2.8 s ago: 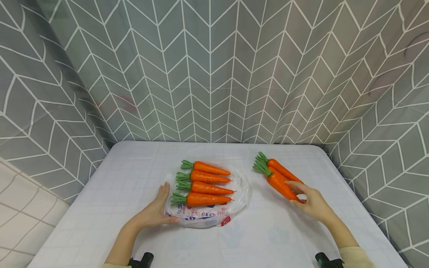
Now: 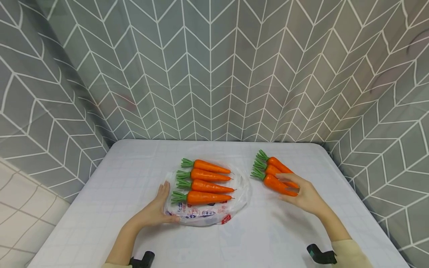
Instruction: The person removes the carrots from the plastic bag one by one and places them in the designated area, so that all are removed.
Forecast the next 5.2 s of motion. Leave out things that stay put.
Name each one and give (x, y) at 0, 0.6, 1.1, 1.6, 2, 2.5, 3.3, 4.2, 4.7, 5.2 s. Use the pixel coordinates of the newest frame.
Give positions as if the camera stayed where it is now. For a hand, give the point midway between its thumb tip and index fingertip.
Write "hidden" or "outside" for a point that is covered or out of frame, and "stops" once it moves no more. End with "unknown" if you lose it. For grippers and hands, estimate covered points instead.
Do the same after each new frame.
orange carrot with green top: (204, 198) (204, 198) (204, 198) (204, 198) (204, 198) (204, 198) (204, 198) (202, 199) (205, 191) (212, 182)
right hand: (278, 188) (263, 184) (245, 183) (232, 184) (221, 187) (210, 191) (206, 197) (208, 201) (209, 194) (217, 188)

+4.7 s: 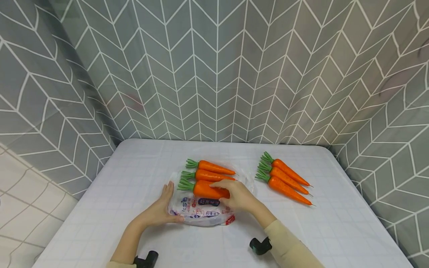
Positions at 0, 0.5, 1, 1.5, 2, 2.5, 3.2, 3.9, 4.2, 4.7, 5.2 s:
orange carrot with green top: (209, 191) (216, 183) (226, 178) (235, 175) (247, 176) (263, 180) (280, 183) (286, 196) stops
right hand: (213, 195) (221, 188) (231, 185) (240, 183) (253, 186) (269, 188) (288, 192) (295, 203) (294, 205) stops

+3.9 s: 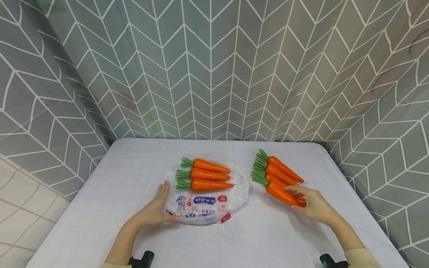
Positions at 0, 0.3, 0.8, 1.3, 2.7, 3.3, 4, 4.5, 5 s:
right hand: (290, 200) (289, 202) (286, 201) (286, 202) (260, 192) (246, 189) (231, 188) (220, 189) (214, 190)

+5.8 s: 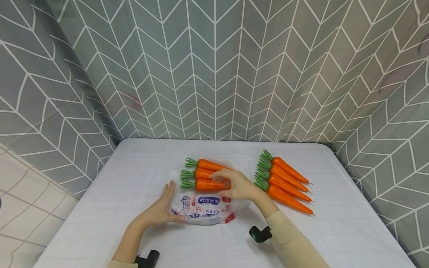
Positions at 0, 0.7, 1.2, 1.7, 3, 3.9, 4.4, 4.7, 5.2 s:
orange carrot with green top: (210, 185) (210, 186) (210, 188) (210, 183) (251, 174) (282, 200) (285, 209) (284, 209) (282, 207)
right hand: (213, 187) (216, 189) (215, 190) (217, 187) (259, 185) (292, 211) (297, 217) (296, 217) (291, 212)

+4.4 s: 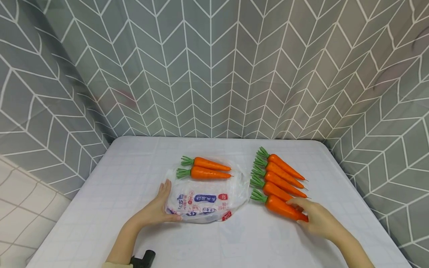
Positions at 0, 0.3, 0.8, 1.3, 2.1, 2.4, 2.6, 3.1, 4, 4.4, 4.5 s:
right hand: (293, 214) (293, 214) (288, 210) (275, 202) (250, 195) (242, 192) (237, 190) (224, 186) (206, 181) (203, 175) (203, 174)

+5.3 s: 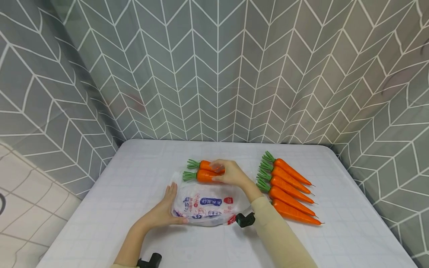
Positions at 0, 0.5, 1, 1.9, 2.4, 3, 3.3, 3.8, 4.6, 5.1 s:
orange carrot with green top: (210, 176) (210, 179) (211, 175) (216, 168) (231, 168) (246, 176) (254, 181) (270, 194) (283, 217) (285, 221)
right hand: (210, 173) (213, 180) (214, 177) (220, 173) (235, 174) (251, 183) (259, 188) (275, 200) (290, 226) (293, 231)

